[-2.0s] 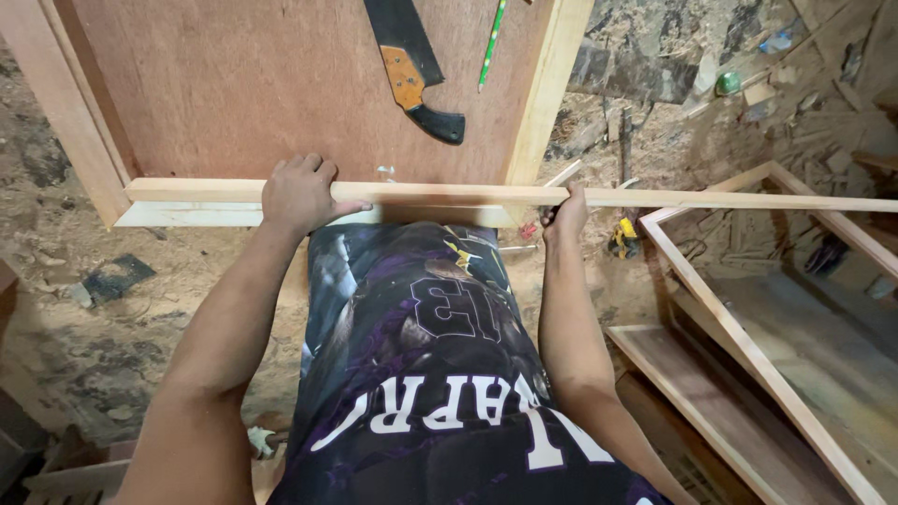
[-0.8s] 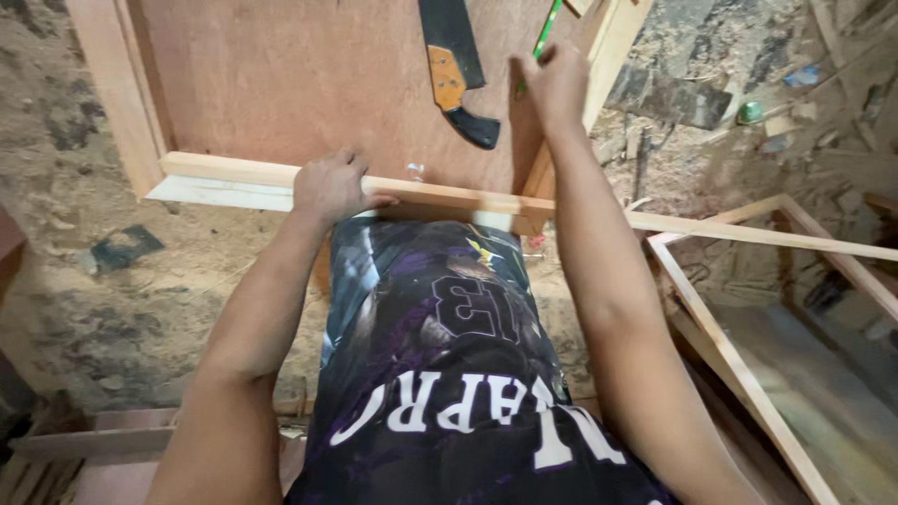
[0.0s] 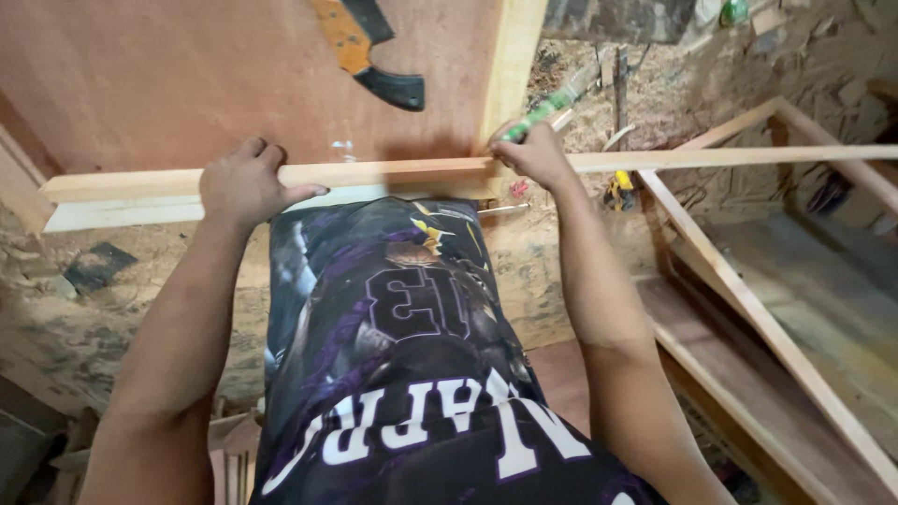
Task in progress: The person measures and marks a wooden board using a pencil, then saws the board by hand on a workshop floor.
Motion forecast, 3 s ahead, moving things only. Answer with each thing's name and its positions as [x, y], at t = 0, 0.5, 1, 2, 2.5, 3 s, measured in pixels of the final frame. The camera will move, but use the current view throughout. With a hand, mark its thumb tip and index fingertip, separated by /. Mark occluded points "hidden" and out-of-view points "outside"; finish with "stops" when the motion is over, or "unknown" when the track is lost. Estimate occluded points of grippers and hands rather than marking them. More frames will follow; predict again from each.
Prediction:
long wooden strip: [470, 168] [479, 164] [477, 165] [461, 166] [237, 150] [119, 78]
green pencil: [540, 111] [527, 102] [523, 104] outside stops
hand saw with orange and black handle: [354, 25] [354, 25] [354, 25] outside outside [273, 158]
left hand: [322, 195]/[277, 165] [323, 192]/[280, 159] [326, 195]/[280, 159] [316, 200]/[281, 171] outside outside
right hand: [498, 147]/[496, 149] [487, 139]/[488, 151] [488, 140]/[489, 152] [401, 77]/[416, 42] [418, 119]/[420, 120] [278, 284]/[282, 291]

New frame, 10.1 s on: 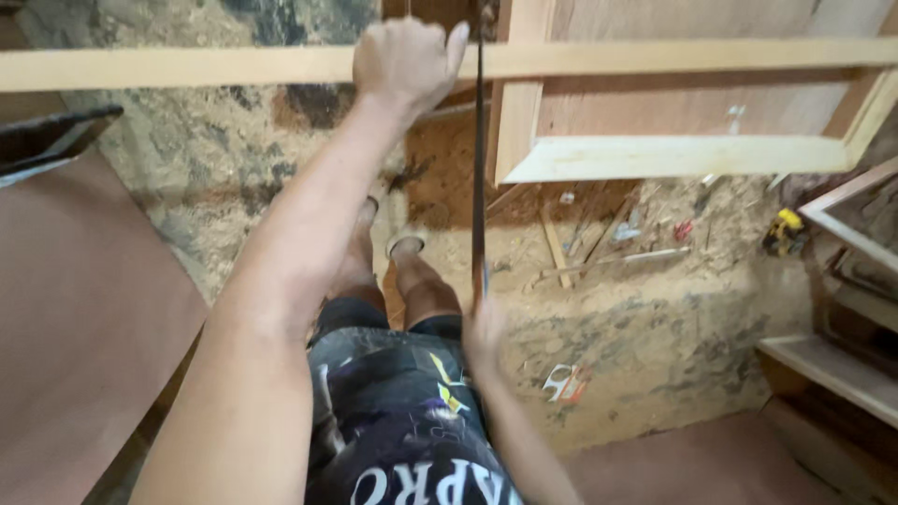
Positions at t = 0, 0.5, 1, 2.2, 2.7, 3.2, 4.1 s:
long wooden strip: [533, 60] [530, 70] [538, 66] [571, 46] [534, 32] stops
hand saw with orange and black handle: [478, 175] [478, 194] [483, 155] [465, 203] [475, 169] [471, 87] [471, 113]
left hand: [465, 25]/[423, 76] [461, 35]/[421, 81] [467, 28]/[428, 68] [452, 5]/[415, 59] [454, 2]/[416, 52] outside/[413, 52] outside/[417, 43]
right hand: [481, 282]/[482, 275] [471, 290]/[470, 295] [481, 259]/[472, 266] [479, 297]/[468, 309] [484, 260]/[475, 266] [479, 216]/[476, 220] [485, 232]/[474, 248]

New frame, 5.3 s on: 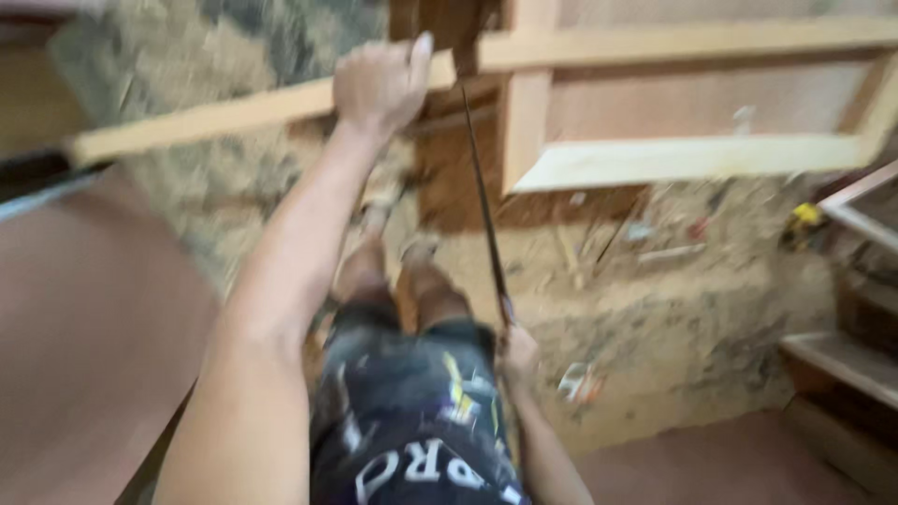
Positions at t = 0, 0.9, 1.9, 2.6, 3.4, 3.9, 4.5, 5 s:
long wooden strip: [688, 43] [688, 43] [687, 79] [751, 160] [726, 161] [741, 154] [755, 174] [706, 198]
green pencil: outside outside outside outside outside outside [853, 98] outside
hand saw with orange and black handle: [488, 224] [775, 167] outside outside outside outside outside hidden
short cut wooden strip: [267, 108] outside outside outside outside outside outside hidden
left hand: [425, 56]/[408, 83] outside/[853, 93] [679, 103]/[687, 52] [728, 189]/[721, 152] [696, 191]/[672, 172] [693, 180]/[670, 161] [705, 207]/[681, 187] [660, 218]/[639, 196]
right hand: [508, 334]/[503, 343] [752, 264]/[719, 257] outside [814, 182]/[812, 161] [799, 173]/[802, 154] [891, 81]/[892, 75] [823, 119]/[835, 123] [846, 166]/[837, 164]

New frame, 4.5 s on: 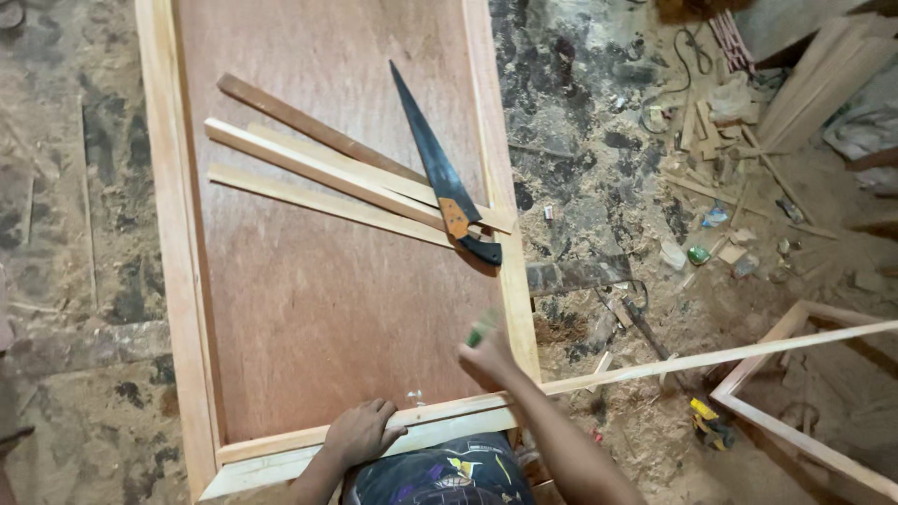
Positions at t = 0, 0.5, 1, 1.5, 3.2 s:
long wooden strip: [561, 386] [533, 391] [500, 406] [497, 407] [359, 435]
green pencil: [480, 332] [536, 351] [527, 362] [525, 361] [378, 329]
left hand: [404, 432]/[389, 416] [385, 449]/[372, 429] [394, 450]/[380, 431] [396, 450]/[381, 431] [205, 503]/[185, 493]
right hand: [467, 349]/[473, 350] [512, 378]/[510, 377] [512, 395]/[514, 399] [508, 390]/[511, 395] unknown

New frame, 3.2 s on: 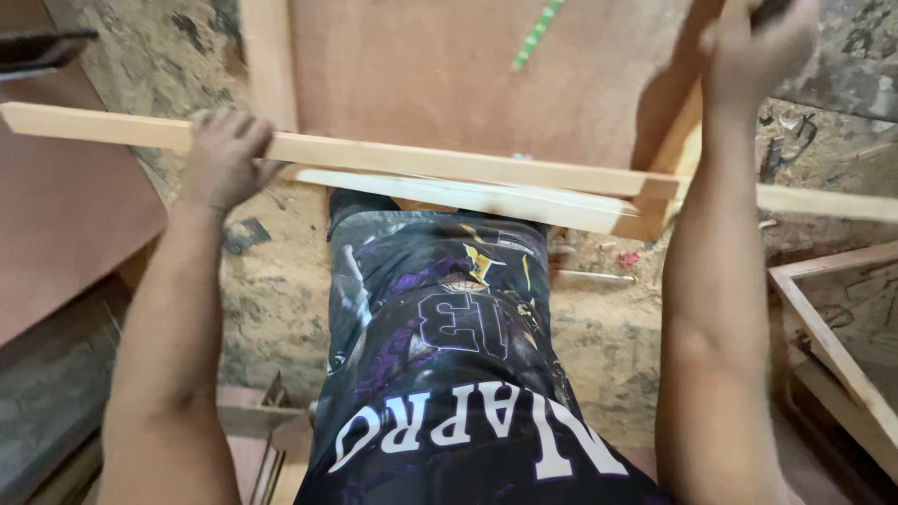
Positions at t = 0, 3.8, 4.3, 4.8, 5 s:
long wooden strip: [463, 166] hidden hidden [436, 7] [439, 15]

